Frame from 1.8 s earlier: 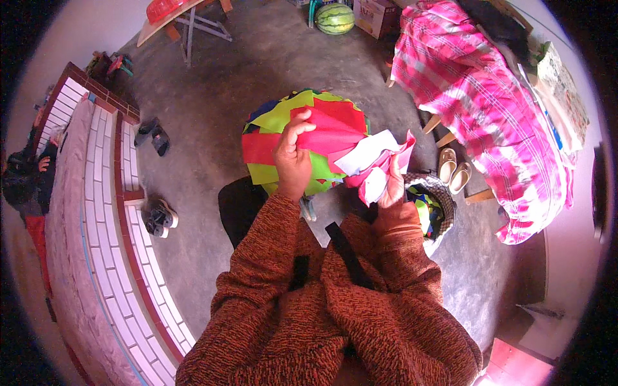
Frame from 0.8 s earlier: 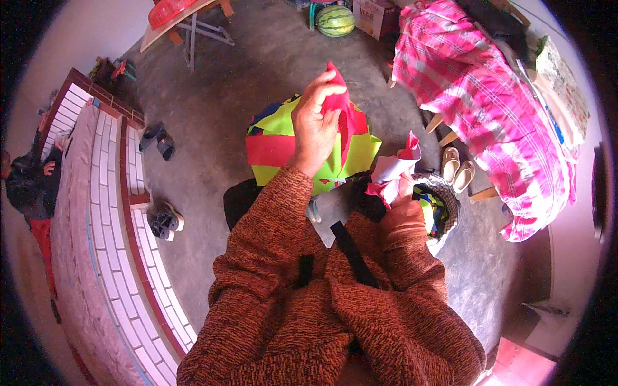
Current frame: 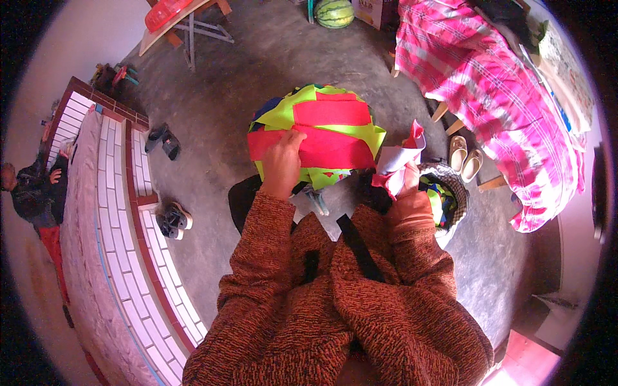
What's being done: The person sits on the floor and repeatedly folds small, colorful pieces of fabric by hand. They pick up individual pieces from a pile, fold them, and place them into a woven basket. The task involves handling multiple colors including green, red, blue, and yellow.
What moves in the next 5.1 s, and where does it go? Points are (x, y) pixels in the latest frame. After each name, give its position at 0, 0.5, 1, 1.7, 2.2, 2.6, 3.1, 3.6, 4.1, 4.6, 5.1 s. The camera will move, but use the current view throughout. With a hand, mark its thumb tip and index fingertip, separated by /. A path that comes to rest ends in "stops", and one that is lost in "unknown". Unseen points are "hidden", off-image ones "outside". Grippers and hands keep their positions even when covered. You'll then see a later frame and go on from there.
red fabric piece: (331, 150) (331, 122) stops
pale lavender fabric piece: (395, 159) (396, 160) (393, 156) (378, 150) (371, 154) (367, 154) (358, 157) (357, 155) (355, 146) (272, 125) (287, 105)
pink-red fabric piece: (406, 162) (409, 162) (407, 160) (393, 159) (390, 159) (386, 160) (379, 161) (375, 162) (376, 161) (385, 154) (385, 157)
left hand: (292, 148)/(302, 134) (307, 101)/(299, 80) (336, 135)/(319, 110) (368, 156)/(358, 139) (365, 162)/(357, 158) (359, 159)/(358, 154) (351, 152)/(349, 153) (347, 152)/(345, 155) (337, 140)/(337, 135) (247, 122)/(247, 113) (271, 113)/(264, 105)
right hand: (416, 152)/(394, 138) (416, 149)/(401, 135) (408, 149)/(396, 139) (394, 152)/(388, 135) (387, 153)/(376, 143) (391, 150)/(376, 146) (393, 148)/(374, 143) (393, 147)/(376, 138) (398, 147)/(380, 134) (406, 149)/(388, 134) (404, 150)/(387, 137)

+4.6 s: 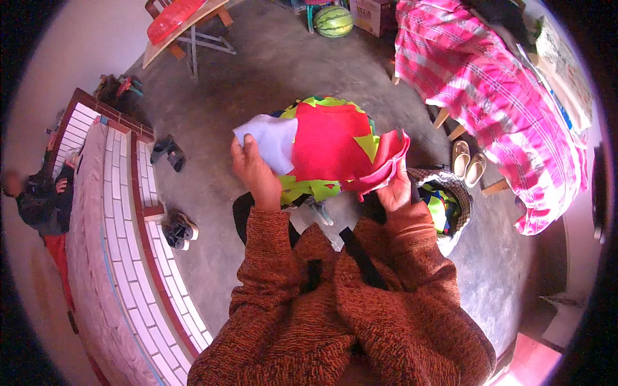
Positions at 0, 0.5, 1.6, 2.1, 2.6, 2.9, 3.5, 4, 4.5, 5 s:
pale lavender fabric piece: (271, 140) (287, 118) (287, 126) (281, 132) stops
red fabric piece: hidden hidden hidden (369, 162) (365, 167) (362, 170) (353, 184) (329, 166) (306, 138) (339, 129)
pink-red fabric piece: (385, 164) (386, 167) (384, 172) (384, 173) (380, 178) (380, 179) (374, 173) (377, 182) (381, 178) (382, 177)
left hand: (248, 137)/(247, 128) (272, 126)/(265, 119) (311, 144)/(293, 125) (359, 163)/(358, 155) (363, 176)/(371, 169) (363, 174)/(372, 171) (354, 171)/(352, 162) (330, 159)/(324, 145) (303, 123)/(302, 109) (331, 126)/(321, 100)
right hand: (406, 158)/(388, 144) (404, 159)/(386, 147) (393, 158)/(377, 149) (390, 162)/(374, 153) (384, 166)/(369, 156) (384, 168)/(371, 157) (377, 169)/(367, 154) (379, 174)/(371, 155) (386, 171)/(374, 156) (387, 171)/(379, 158)

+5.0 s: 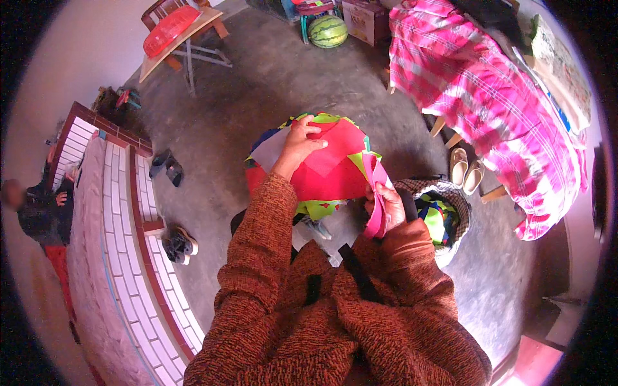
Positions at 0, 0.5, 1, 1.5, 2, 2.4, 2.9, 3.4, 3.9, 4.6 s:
pink-red fabric piece: (377, 193) (376, 191) (373, 191) (356, 197) (341, 187) (341, 170) (329, 168) (333, 172) (342, 174) (342, 174)
left hand: (325, 143)/(314, 116) (320, 148)/(312, 127) (315, 163)/(307, 145) (345, 180)/(343, 182) (317, 172)/(320, 167) (317, 171)/(318, 169) (297, 161)/(293, 155) (317, 159)/(308, 138) (327, 170)/(320, 143) (324, 172)/(315, 146)
right hand: (382, 188)/(373, 174) (380, 183)/(372, 177) (373, 185)/(371, 170) (366, 187)/(357, 173) (370, 192)/(360, 176) (395, 178)/(382, 162) (386, 179)/(374, 166) (384, 180)/(379, 164) (451, 194)/(449, 187) (415, 233)/(436, 223)

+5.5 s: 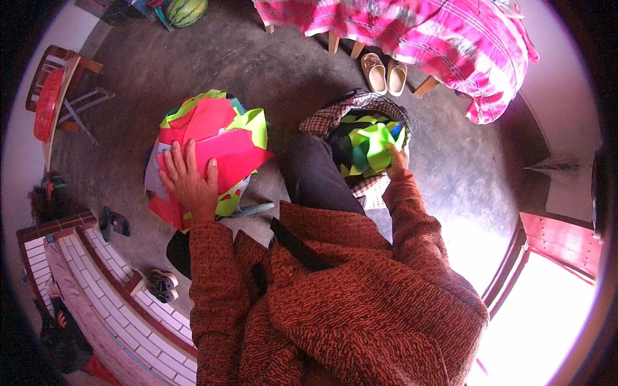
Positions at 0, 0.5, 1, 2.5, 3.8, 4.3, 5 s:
bunch of green and blue fabric scraps: (375, 145) (381, 143) (359, 123) (271, 165) (269, 208) (281, 206) (287, 222)
long lime green fabric piece: hidden hidden hidden (266, 158) (256, 202) (239, 198) (213, 210)
dark green fabric piece: (359, 158) (360, 160) (354, 155) (280, 204) (288, 225) stops
right hand: (387, 143)/(386, 139) (399, 145)/(395, 136) (376, 126)/(359, 113) (283, 154)/(260, 155) (272, 166)/(254, 170) (281, 189)/(256, 176) (278, 194)/(254, 188)

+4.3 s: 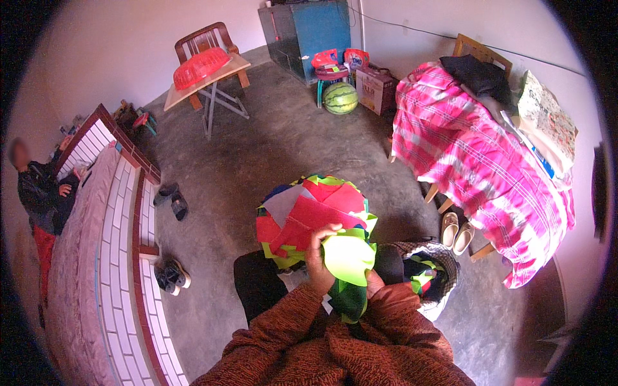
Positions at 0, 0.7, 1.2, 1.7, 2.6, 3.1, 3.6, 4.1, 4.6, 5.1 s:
bunch of green and blue fabric scraps: (354, 285) (352, 297) (353, 275) (352, 277) (352, 274) (363, 269) (365, 261) (362, 259) (368, 250) (368, 254)
long lime green fabric piece: (349, 257) (330, 252) (274, 221) (319, 194) (303, 187) (305, 185) (309, 190) stops
dark green fabric piece: (349, 300) (348, 300) (351, 291) (351, 295) (351, 291) (362, 285) (362, 276) (355, 272) (355, 262) (345, 252)
left hand: (346, 246)/(335, 232) (313, 233)/(303, 223) (264, 208)/(255, 197) (306, 172)/(301, 171) (277, 198)/(277, 193) (309, 209)/(307, 192) (326, 219)/(325, 210) (351, 246)/(349, 241) (348, 240)/(347, 236) (331, 234)/(334, 229)
right hand: (367, 271)/(347, 256) (362, 273)/(343, 262) (362, 278)/(344, 261) (362, 279)/(344, 262) (363, 276)/(346, 260) (374, 266)/(357, 258) (378, 256)/(362, 249) (366, 257)/(360, 244) (372, 247)/(364, 240) (375, 247)/(368, 240)

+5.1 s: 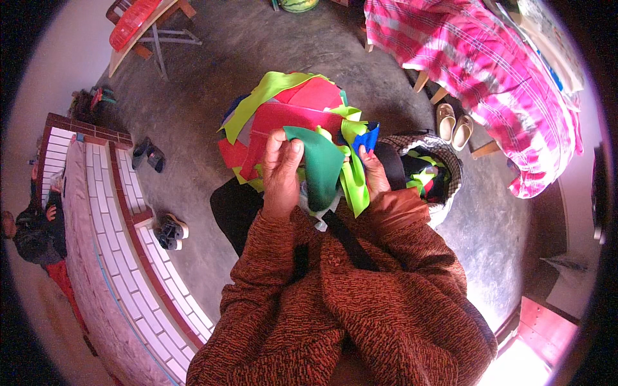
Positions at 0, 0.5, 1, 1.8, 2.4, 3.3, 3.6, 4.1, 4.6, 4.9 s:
bunch of green and blue fabric scraps: (356, 157) (357, 155) (351, 159) (350, 158) (354, 161) (361, 157) (362, 157) (363, 156) (363, 158) (373, 155)
dark green fabric piece: (320, 164) (311, 163) (249, 127) (303, 101) (305, 100) (298, 105) stops
small lime green fabric piece: hidden (331, 143) (324, 159) (324, 158) (328, 161) (338, 156) (334, 153) (336, 152) (334, 151) (337, 155)
left hand: (298, 143)/(302, 136) (281, 139)/(287, 131) (223, 98)/(224, 89) (278, 90)/(265, 82) (304, 129)/(298, 103) (343, 171)/(344, 150) (341, 170)/(338, 166) (348, 169)/(344, 150) (347, 169)/(343, 162) (329, 160)/(324, 155)
right hand: (363, 148)/(353, 140) (357, 153)/(357, 145) (358, 154)/(357, 146) (357, 156)/(357, 146) (363, 155)/(361, 149) (366, 159)/(353, 151) (365, 159)/(352, 151) (365, 161)/(356, 149) (367, 165)/(355, 153) (375, 160)/(360, 148)

